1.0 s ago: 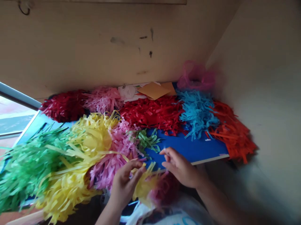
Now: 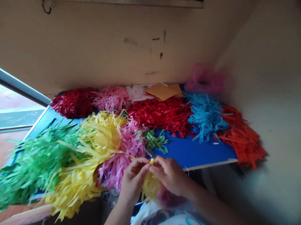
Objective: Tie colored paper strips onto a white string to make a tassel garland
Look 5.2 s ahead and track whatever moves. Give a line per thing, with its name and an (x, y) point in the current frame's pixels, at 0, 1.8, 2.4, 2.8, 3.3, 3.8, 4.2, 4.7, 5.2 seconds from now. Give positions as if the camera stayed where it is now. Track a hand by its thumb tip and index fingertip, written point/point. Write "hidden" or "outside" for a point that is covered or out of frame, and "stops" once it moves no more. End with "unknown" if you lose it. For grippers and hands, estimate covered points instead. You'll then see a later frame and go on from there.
yellow paper tassel: (151, 185) (147, 198) (146, 198) (160, 182) stops
green paper tassel: (157, 142) (157, 142) (157, 142) (149, 140) (158, 157) (187, 181) (182, 181) (177, 180) (176, 180)
white string: (186, 169) (193, 181) hidden hidden hidden (181, 154) (181, 154) (181, 151) (182, 159)
left hand: (150, 165)/(148, 163) (152, 176)/(161, 173) (108, 155)/(112, 153) (124, 149)/(131, 144) (165, 144)/(164, 146) (187, 162)/(183, 160) (187, 165)/(182, 162) (180, 164)/(177, 163) (176, 161)/(175, 162)
right hand: (151, 166)/(156, 173) (186, 164)/(183, 172) (147, 181)/(145, 185) (156, 144)/(154, 146) (169, 161)/(166, 164) (186, 158)/(186, 159) (186, 161)/(184, 166) (185, 155)/(182, 159) (186, 161)/(186, 168)

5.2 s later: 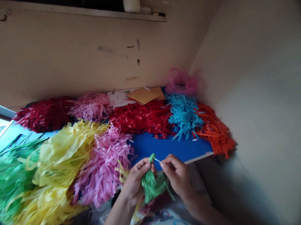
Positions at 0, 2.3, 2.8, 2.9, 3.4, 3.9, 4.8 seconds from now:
green paper tassel: (152, 182) hidden hidden hidden (167, 184) stops
orange fringed paper tassel: hidden (217, 134) (213, 136) (213, 136) (216, 119) (170, 147) (135, 144)
white string: (158, 161) (220, 129) (209, 125) (211, 124) (212, 130) (181, 150) (182, 153)
right hand: (161, 162)/(162, 169) (218, 129)/(214, 132) (210, 124)/(211, 123) (216, 123)/(214, 124) (215, 118)/(207, 116) (178, 140)/(172, 140) (150, 146)/(146, 140)

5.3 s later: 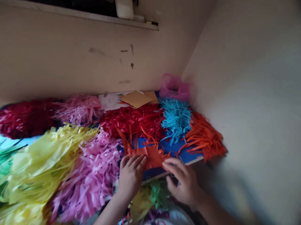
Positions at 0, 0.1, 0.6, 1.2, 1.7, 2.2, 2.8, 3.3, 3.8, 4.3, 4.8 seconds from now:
orange fringed paper tassel: (149, 156) (148, 158) (148, 160) (148, 158) (144, 161) (142, 163) (142, 162) (145, 158) stops
white string: (164, 174) (162, 177) (173, 186) (191, 200) (158, 169) (153, 166) (152, 162) (152, 165) (152, 168) (155, 166) (156, 156)
left hand: (142, 166)/(150, 160) (143, 163)/(151, 157) (137, 187)/(141, 171) (146, 172)/(149, 163) (136, 166)/(137, 167) (134, 163)/(134, 166) (135, 158)/(133, 164) (140, 169)/(143, 164) (138, 163)/(141, 161) (137, 164)/(140, 164) (136, 159)/(134, 165)
right hand: (169, 170)/(163, 159) (162, 164)/(155, 154) (161, 160)/(155, 157) (169, 175)/(164, 169) (154, 160)/(153, 163) (153, 156)/(154, 158) (152, 155)/(154, 156) (156, 157)/(154, 153) (152, 159)/(148, 157) (154, 157)/(151, 159) (154, 152)/(157, 154)

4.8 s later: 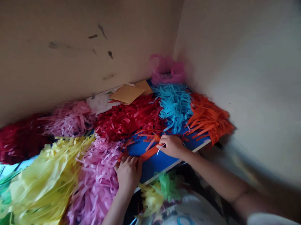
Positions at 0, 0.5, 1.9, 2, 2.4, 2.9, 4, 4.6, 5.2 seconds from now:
orange fringed paper tassel: (149, 153) (148, 153) (149, 151) (150, 150) (149, 150) (150, 152) (154, 169) (166, 190) (157, 186)
white string: (160, 149) (159, 159) (157, 151) (158, 150) (157, 151) (160, 151) (196, 168) (173, 138) (162, 125)
left hand: (139, 157)/(139, 162) (142, 159)/(147, 157) (143, 156)/(147, 155) (144, 155)/(147, 155) (145, 154)/(147, 154) (141, 157)/(144, 158) (143, 169)/(148, 165) (152, 180)/(156, 178) (144, 170)/(145, 169)
right hand: (158, 145)/(161, 146) (158, 150)/(157, 147) (157, 147)/(157, 148) (157, 148)/(156, 147) (155, 146)/(156, 147) (158, 148)/(159, 149) (191, 151)/(178, 159) (157, 184)/(161, 180) (165, 127)/(161, 127)

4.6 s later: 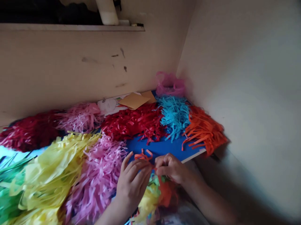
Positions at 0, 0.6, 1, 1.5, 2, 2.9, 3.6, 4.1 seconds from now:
orange fringed paper tassel: (161, 181) (154, 179) (157, 182) (159, 173) (150, 143) (150, 146) (139, 172) (145, 173)
white string: (171, 141) (162, 130) (172, 136) (184, 145) (187, 147) (189, 146) (184, 127) (154, 162)
left hand: (150, 171)/(154, 170) (144, 164)/(144, 165) (149, 168)/(149, 171) (162, 143)/(165, 142) (155, 124)/(153, 123) (150, 126)/(146, 129) (139, 166)/(138, 169) (149, 167)/(150, 168)
right hand: (155, 175)/(158, 175) (165, 132)/(161, 132) (160, 127)/(159, 125) (167, 124)/(164, 123) (175, 118)/(172, 117) (177, 124)/(173, 124) (181, 127)/(178, 125) (152, 166)/(154, 163)

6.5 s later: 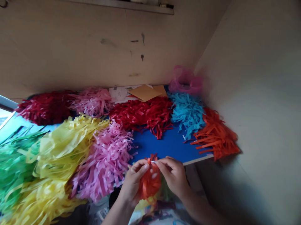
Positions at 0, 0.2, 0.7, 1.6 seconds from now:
right hand: (158, 162)/(156, 167) (158, 162)/(155, 167) (159, 163)/(158, 170) (159, 163)/(159, 173)

